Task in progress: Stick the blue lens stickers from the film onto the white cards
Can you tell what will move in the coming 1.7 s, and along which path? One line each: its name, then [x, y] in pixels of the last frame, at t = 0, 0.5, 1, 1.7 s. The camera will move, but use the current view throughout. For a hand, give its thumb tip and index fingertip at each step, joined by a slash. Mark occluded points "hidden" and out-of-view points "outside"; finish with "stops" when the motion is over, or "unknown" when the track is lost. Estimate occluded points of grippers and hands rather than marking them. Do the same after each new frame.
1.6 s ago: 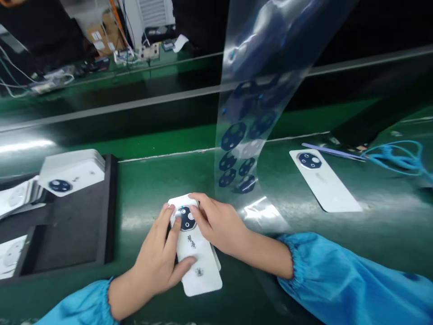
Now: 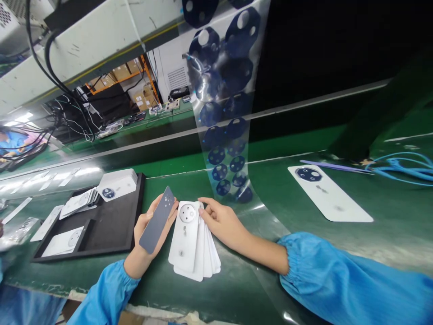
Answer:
clear film strip of blue stickers: [223, 104] [227, 104] [214, 119] [226, 118]
left hand: [153, 211]/[167, 195] [167, 218]/[164, 196] [172, 238]/[171, 199] [228, 228]/[217, 205]
right hand: [200, 210]/[196, 203] [236, 171]/[248, 154] [249, 221]/[242, 199] [246, 219]/[240, 214]

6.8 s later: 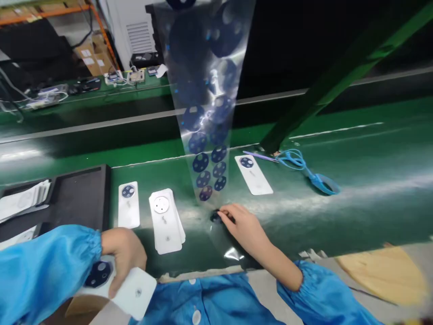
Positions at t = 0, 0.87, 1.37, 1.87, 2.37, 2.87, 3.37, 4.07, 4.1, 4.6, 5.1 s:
stack of white cards with blue stickers: hidden [144, 264] [135, 263] [138, 265] [147, 261] [148, 258] [145, 263] [146, 259] [146, 261] [151, 259] [159, 255]
right hand: [221, 213]/[220, 215] [157, 252]/[156, 237] [151, 266]/[145, 249] [160, 272]/[151, 263] [168, 248]/[174, 241] [165, 254]/[174, 247] [149, 261]/[156, 249] [155, 256]/[162, 244] [154, 257]/[161, 244] [159, 259]/[167, 247] [167, 255]/[177, 239]

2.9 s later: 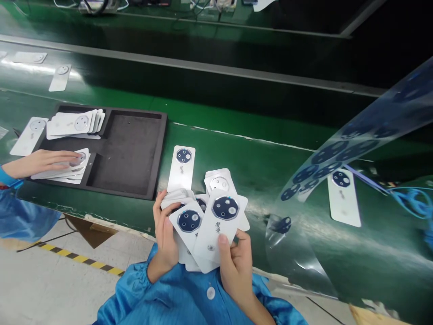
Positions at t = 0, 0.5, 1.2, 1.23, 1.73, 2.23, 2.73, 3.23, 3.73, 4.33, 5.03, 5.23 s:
stack of white cards with blue stickers: [203, 233] [198, 235] [201, 232] [201, 234] [205, 234] [213, 234] [218, 237] [219, 235] [224, 236] [220, 233] [204, 228] [208, 230]
left hand: [168, 217]/[180, 206] [185, 212]/[170, 194] [175, 213]/[163, 195] [177, 213]/[163, 195] [180, 212]/[181, 197] [186, 212]/[186, 200] [185, 211]/[186, 199] [190, 212]/[188, 198] [194, 212]/[189, 198] [187, 211]/[191, 198] [182, 213]/[155, 195] [188, 213]/[166, 191]
right hand: [222, 236]/[225, 230] [201, 235]/[205, 224] [210, 233]/[212, 222] [208, 234]/[210, 221] [212, 237]/[216, 227] [221, 237]/[228, 224] [234, 234]/[232, 232] [231, 234]/[233, 222] unknown

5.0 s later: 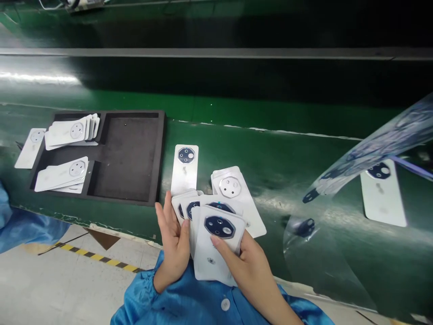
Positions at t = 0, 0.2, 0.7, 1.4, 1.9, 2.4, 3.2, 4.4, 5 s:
stack of white cards with blue stickers: [211, 238] [216, 239] [216, 238] [215, 238] [215, 236] [214, 235] [220, 237] [220, 241] [224, 242]
left hand: [186, 222]/[155, 203] [193, 220]/[167, 198] [191, 221]/[171, 197] [182, 219]/[175, 196] [186, 217]/[174, 195] [188, 215]/[172, 193] [192, 215]/[181, 192] [191, 211]/[191, 189] [199, 210]/[186, 189]
right hand: [214, 233]/[213, 218] [225, 238]/[226, 228] [220, 235]/[224, 221] [222, 230]/[231, 215] [225, 225]/[235, 210] [215, 224]/[230, 209] [221, 228]/[233, 214] [219, 232]/[231, 216] [225, 233]/[240, 217]

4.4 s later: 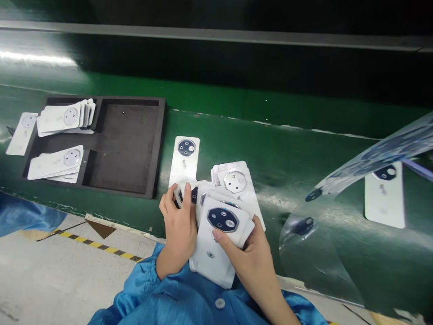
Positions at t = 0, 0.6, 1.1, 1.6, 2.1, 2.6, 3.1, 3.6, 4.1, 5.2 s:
stack of white cards with blue stickers: [216, 236] [221, 237] [221, 237] [220, 239] [243, 248] [210, 287] outside outside outside hidden
white card with blue lens sticker: hidden hidden hidden hidden hidden hidden [217, 316] [220, 313] [222, 310] [106, 127]
left hand: [188, 205]/[190, 183] [197, 204]/[184, 183] [197, 204]/[182, 181] [186, 207]/[187, 191] [196, 237]/[195, 218] outside/[186, 236] outside/[244, 302] outside/[279, 324] outside unknown
right hand: [216, 227]/[229, 211] [223, 228]/[238, 213] [225, 231]/[239, 214] [221, 234]/[235, 217] [252, 249]/[267, 232] [217, 308]/[247, 264] outside outside outside [53, 109]/[50, 119]

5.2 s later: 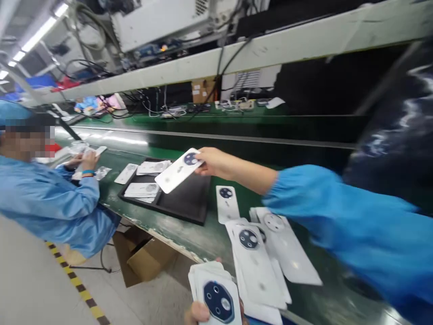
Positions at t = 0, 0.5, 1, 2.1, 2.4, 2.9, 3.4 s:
stack of white cards with blue stickers: hidden hidden [225, 279] [307, 317] [298, 297] [233, 204] [173, 181]
white card with blue lens sticker: [179, 171] [152, 170] [127, 170] stops

